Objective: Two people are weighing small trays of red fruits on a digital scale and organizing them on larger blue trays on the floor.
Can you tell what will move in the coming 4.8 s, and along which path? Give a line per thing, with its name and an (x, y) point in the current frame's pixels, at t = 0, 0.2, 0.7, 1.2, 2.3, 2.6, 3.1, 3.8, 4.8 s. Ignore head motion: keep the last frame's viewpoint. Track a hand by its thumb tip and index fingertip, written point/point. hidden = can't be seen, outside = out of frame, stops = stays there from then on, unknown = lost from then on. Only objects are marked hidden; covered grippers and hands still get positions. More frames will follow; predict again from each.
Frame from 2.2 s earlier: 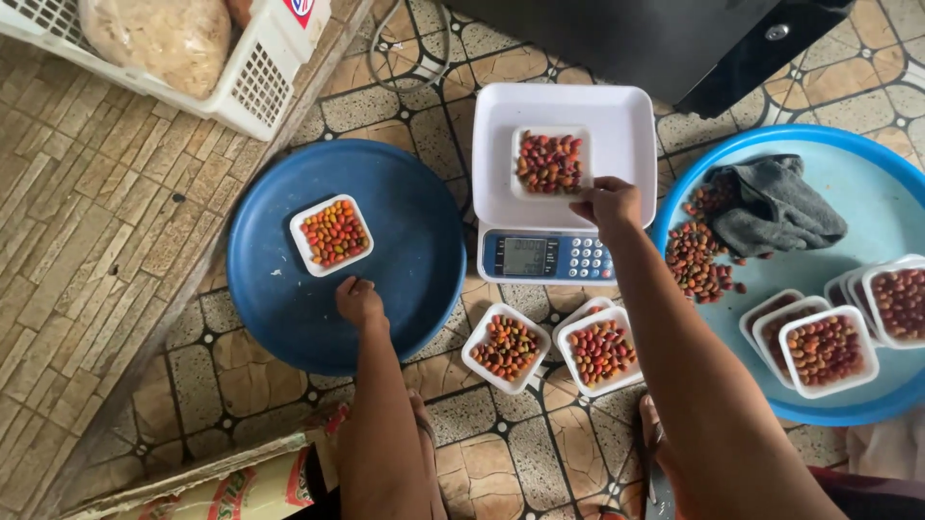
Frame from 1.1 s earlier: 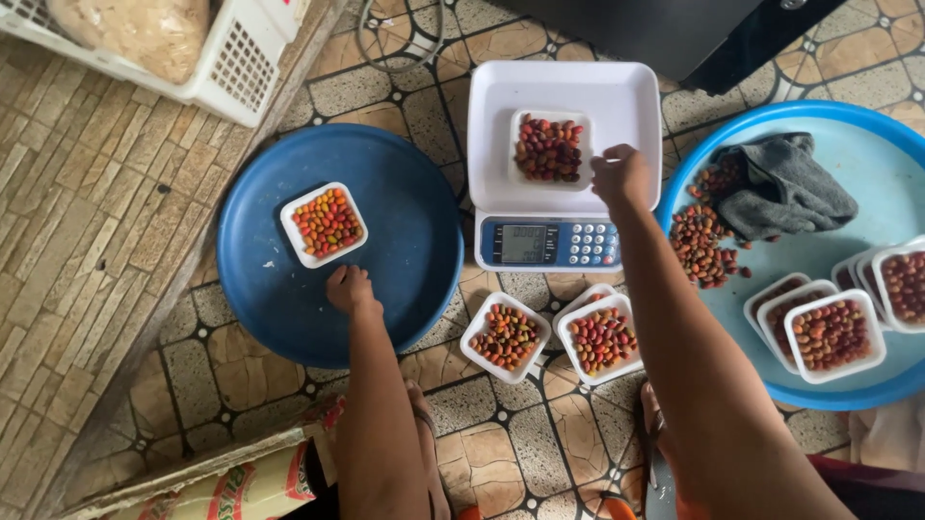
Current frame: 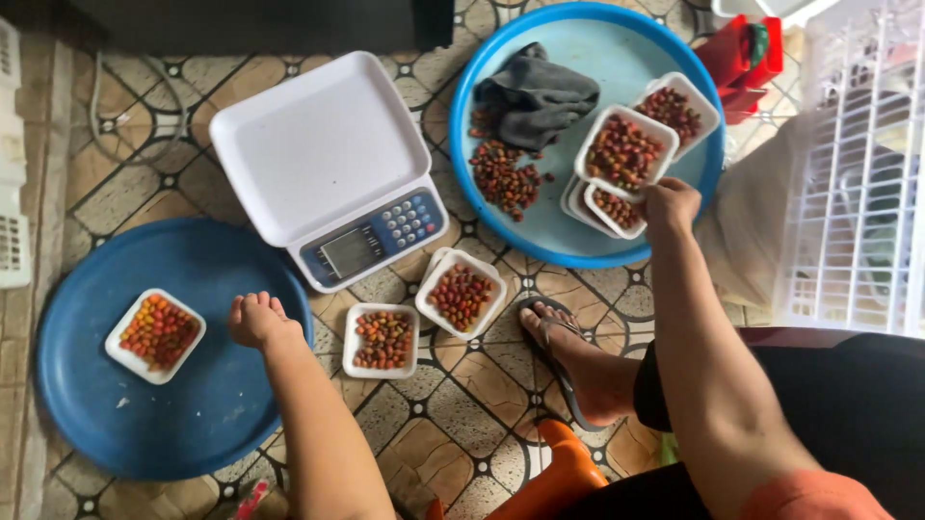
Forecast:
white foam tray of dark red fruits: (626, 152) (672, 139) (641, 186) (635, 186) (616, 190) stops
white foam tray of orange-red fruits: (156, 335) (156, 335) (156, 335) (156, 335) (158, 339) (159, 336) (209, 229) (305, 180) (299, 171)
left hand: (245, 294)/(233, 298) (254, 289)/(242, 293) (284, 277)/(270, 279) (288, 279)/(273, 281) (207, 324)/(194, 341) (196, 343)/(207, 346) (249, 255)/(247, 261) (326, 204)/(326, 206) (192, 287)/(204, 295)
right hand: (641, 186)/(647, 184) (685, 177)/(691, 170) (655, 218)/(660, 214) (650, 206)/(662, 216) (406, 191)/(397, 171) (354, 202)/(343, 183) (352, 197)/(340, 175) (413, 175)/(407, 153) (400, 165)/(391, 150)

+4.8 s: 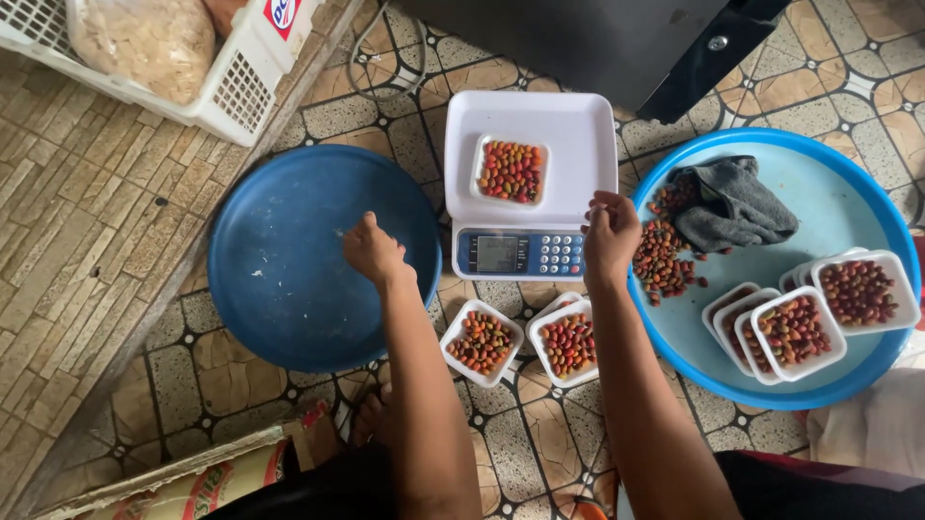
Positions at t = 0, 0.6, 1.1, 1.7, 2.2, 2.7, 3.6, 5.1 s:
white foam tray of orange-red fruits: (510, 170) (508, 167) (617, 171) (874, 290) (861, 291) (848, 279) stops
white foam tray of mixed red and green fruits: (481, 342) (481, 342) (481, 342) (481, 342) (481, 342) (481, 342) (502, 260) (521, 151)
left hand: (369, 217)/(373, 228) (373, 230)/(371, 242) (383, 213)/(381, 225) (452, 206)/(448, 214) (460, 210)/(454, 217) (437, 273)/(433, 275) (456, 260)/(448, 246) (443, 216)/(443, 213)
right hand: (599, 208)/(597, 192) (534, 198)/(535, 194) (634, 210)/(633, 208) (838, 330)/(841, 324) (841, 333)/(837, 335) (657, 255)/(651, 249) (595, 222)/(590, 213) (556, 162)/(562, 156)

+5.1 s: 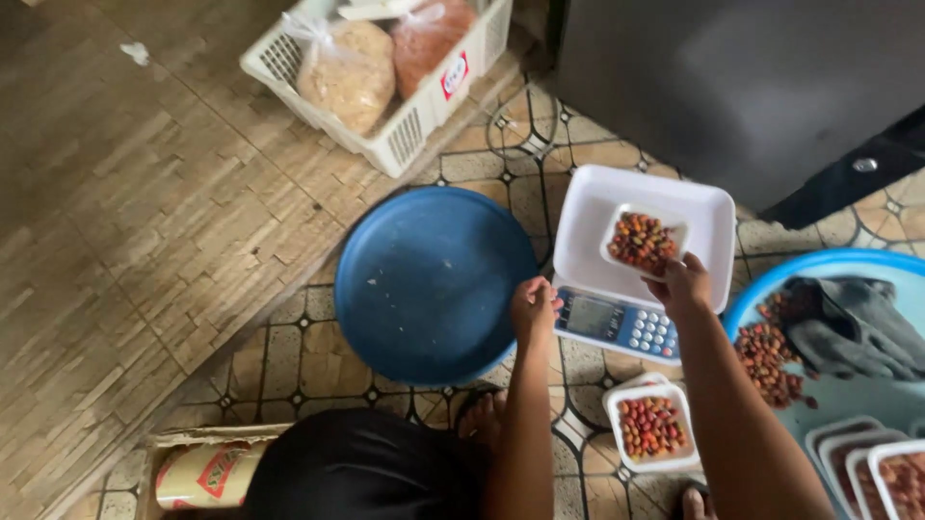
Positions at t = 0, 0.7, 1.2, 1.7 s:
left hand: (543, 283)/(542, 279) (531, 284)/(528, 281) (509, 275)/(508, 268) (558, 242)/(562, 249)
right hand: (665, 254)/(671, 249) (680, 244)/(697, 251) outside/(919, 288) (537, 289)/(536, 297)

